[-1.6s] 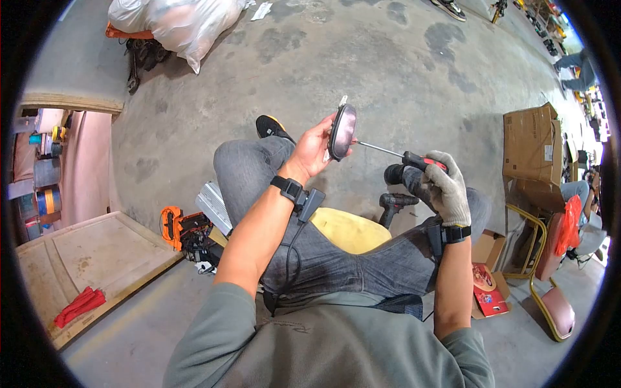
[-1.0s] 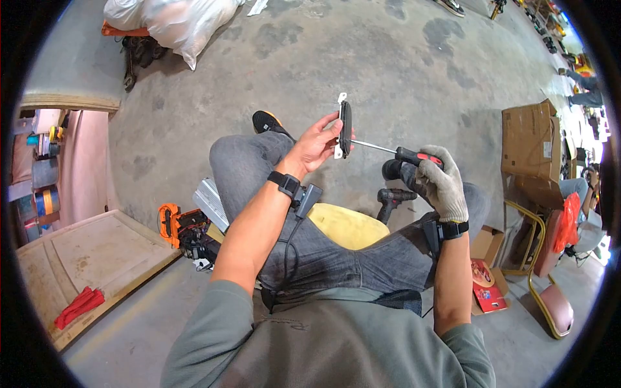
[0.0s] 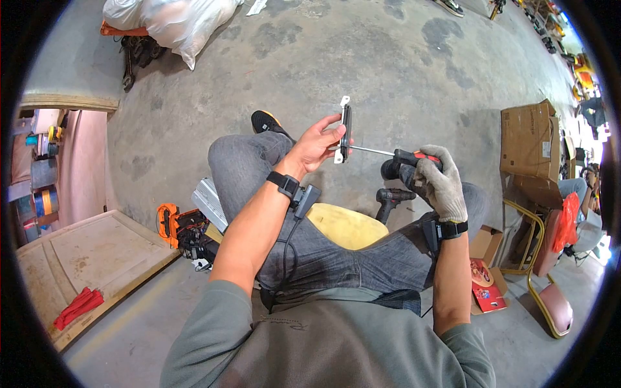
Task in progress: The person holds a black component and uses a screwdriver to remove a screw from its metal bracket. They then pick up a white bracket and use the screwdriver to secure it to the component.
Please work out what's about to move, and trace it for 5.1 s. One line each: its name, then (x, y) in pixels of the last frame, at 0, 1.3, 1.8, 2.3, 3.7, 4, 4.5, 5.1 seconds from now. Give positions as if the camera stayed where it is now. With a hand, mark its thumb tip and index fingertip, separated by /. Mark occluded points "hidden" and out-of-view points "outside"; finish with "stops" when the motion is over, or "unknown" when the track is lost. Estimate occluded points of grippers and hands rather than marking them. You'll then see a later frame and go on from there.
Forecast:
red and black screwdriver: (399, 155) (394, 162) (391, 165) (391, 166) (392, 164) (391, 164) (439, 137) (426, 144)
black oval component with bracket: (345, 131) (344, 137) (343, 138) (343, 138) (342, 140) (343, 140) (335, 129) (147, 162)
left hand: (342, 126)/(344, 117) (345, 134)/(343, 123) (346, 136)/(342, 124) (346, 137)/(343, 125) (344, 138)/(341, 126) (345, 138)/(342, 126) (323, 113)/(343, 116) (140, 158)/(147, 135)
right hand: (422, 162)/(422, 151) (425, 159)/(420, 154) (420, 168)/(421, 154) (416, 172)/(413, 162) (420, 166)/(419, 155) (418, 167)/(416, 157) (451, 151)/(435, 149) (438, 150)/(423, 148)

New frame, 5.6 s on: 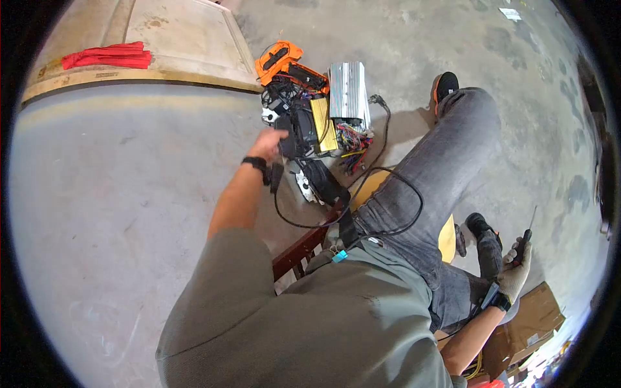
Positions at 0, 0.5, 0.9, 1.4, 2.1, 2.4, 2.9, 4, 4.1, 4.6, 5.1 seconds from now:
red and black screwdriver: (527, 236) (518, 233) (512, 225) (506, 229) (519, 217) (541, 229) (548, 263) (544, 251) (544, 249) (539, 242) (544, 245)
black oval component with bracket: (286, 137) (297, 184) (301, 185) (302, 189) (302, 189) (302, 189) hidden hidden hidden hidden hidden
black oval component with bracket: hidden (281, 143) (281, 143) (280, 144) (257, 142) (241, 101) (557, 215) (528, 241) (529, 239) (525, 207) (521, 189)
left hand: (288, 131)/(290, 130) (302, 192)/(298, 194) (289, 177)/(286, 175) (288, 151)/(289, 151) (256, 147)/(254, 146) (243, 91)/(246, 92) (556, 191)/(557, 199) (536, 227)/(524, 226) (537, 221)/(530, 227) (535, 208)/(534, 190) (534, 184)/(534, 172)
right hand: (530, 244)/(523, 238) (522, 236)/(516, 236) (517, 227)/(511, 228) (510, 234)/(504, 238) (520, 227)/(513, 231) (543, 241)/(536, 233) (546, 258)/(544, 242) (540, 247)/(533, 239) (539, 244)/(533, 238) (531, 250)/(528, 242) (540, 267)/(540, 258)

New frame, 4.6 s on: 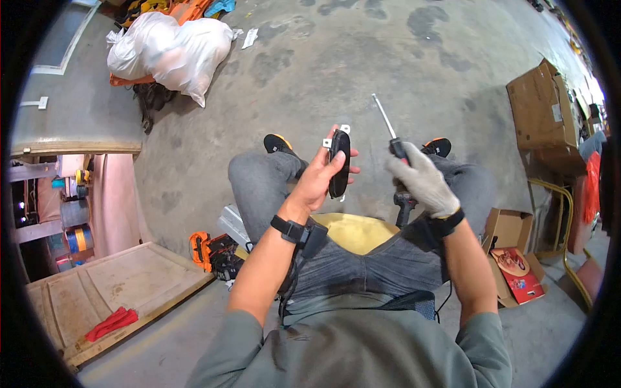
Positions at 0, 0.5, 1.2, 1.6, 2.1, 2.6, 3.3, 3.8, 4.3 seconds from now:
red and black screwdriver: (396, 144) (408, 132) (386, 138) (384, 139) (385, 143) (385, 142) (387, 137) stops
black oval component with bracket: (339, 163) (328, 157) (329, 155) (328, 156) (328, 152) (330, 154) stops
left hand: (342, 152)/(340, 134) (325, 140)/(329, 125) (323, 140)/(328, 124) (326, 142)/(328, 124) (333, 147)/(331, 124) (333, 146)/(330, 125) (335, 151)/(331, 127) stops
right hand: (392, 164)/(392, 157) (429, 147)/(425, 137) (414, 137)/(405, 133) (414, 135)/(404, 133) (420, 133)/(413, 150) (412, 143)/(407, 150) (419, 130)/(410, 133) stops

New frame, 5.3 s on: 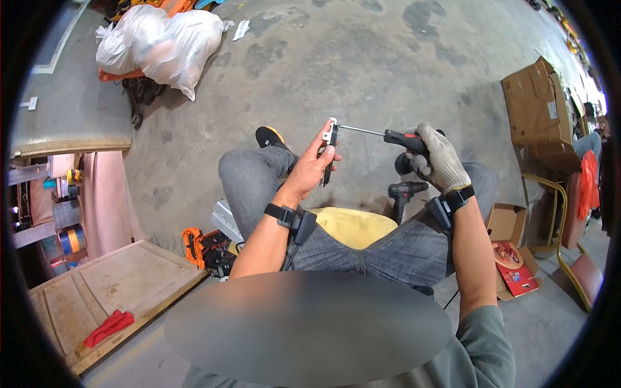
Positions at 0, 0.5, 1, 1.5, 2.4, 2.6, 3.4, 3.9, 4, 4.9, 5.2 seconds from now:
red and black screwdriver: (387, 136) (388, 134) (391, 131) (389, 132) (399, 119) (384, 118) (370, 106) (381, 128) (380, 127) (399, 128) (422, 118)
black oval component with bracket: (329, 152) (329, 152) (328, 152) (334, 154) (345, 156) (344, 155) (328, 149) (318, 154) (320, 153) (317, 154) (309, 154)
right hand: (416, 135)/(408, 143) (416, 138)/(411, 129) (421, 131)/(416, 122) (423, 128)/(414, 124) (383, 142)/(379, 137) (365, 133)/(364, 133) (361, 125)/(365, 127) (371, 139)/(374, 141) (370, 139)/(373, 141) (407, 149)/(403, 136) (434, 128)/(428, 125)

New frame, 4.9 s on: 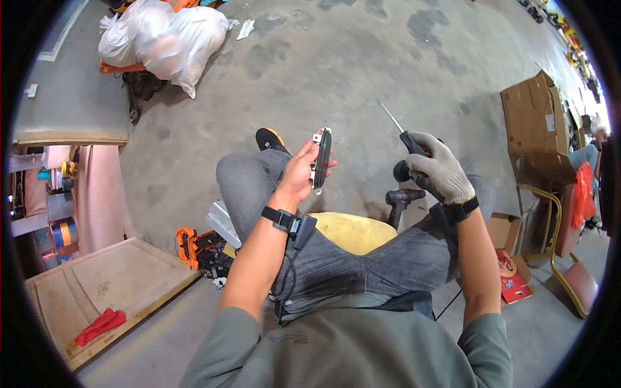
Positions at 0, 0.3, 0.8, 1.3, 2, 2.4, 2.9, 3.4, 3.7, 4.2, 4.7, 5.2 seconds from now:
red and black screwdriver: (406, 137) (428, 128) (430, 124) (428, 127) (399, 141) (381, 149) stops
black oval component with bracket: (321, 159) (314, 159) (336, 169) (332, 172) (319, 160) (327, 154) stops
left hand: (315, 144)/(320, 134) (306, 144)/(313, 133) (332, 153)/(338, 140) (325, 157)/(333, 142) (311, 146)/(316, 133) (322, 142)/(325, 127) stops
right hand: (413, 158)/(409, 144) (439, 138)/(433, 135) (441, 134)/(434, 130) (441, 139)/(434, 135) (423, 150)/(417, 140) (405, 151)/(400, 144) (405, 143)/(398, 149) (408, 142)/(399, 145) (408, 144)/(400, 146) (415, 136)/(404, 139) (410, 141)/(401, 143) (409, 149)/(401, 152)

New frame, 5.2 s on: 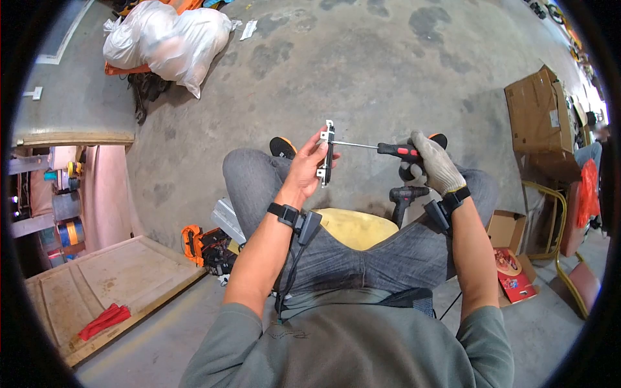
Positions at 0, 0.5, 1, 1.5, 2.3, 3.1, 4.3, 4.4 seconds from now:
red and black screwdriver: (381, 147) (382, 146) (385, 143) (383, 145) (382, 148) (387, 142) (393, 140) (404, 128)
left hand: (325, 144)/(325, 128) (326, 144)/(327, 130) (329, 145)/(329, 130) (328, 144)/(328, 130) (327, 144)/(327, 131) (312, 135)/(326, 138) (326, 151)/(332, 140) (326, 150)/(331, 144)
right hand: (410, 145)/(403, 149) (413, 137)/(405, 139) (418, 132)/(408, 131) (411, 144)/(405, 140) (412, 142)/(405, 140) (415, 143)/(408, 133) (423, 138)/(415, 133) (431, 133)/(422, 130)

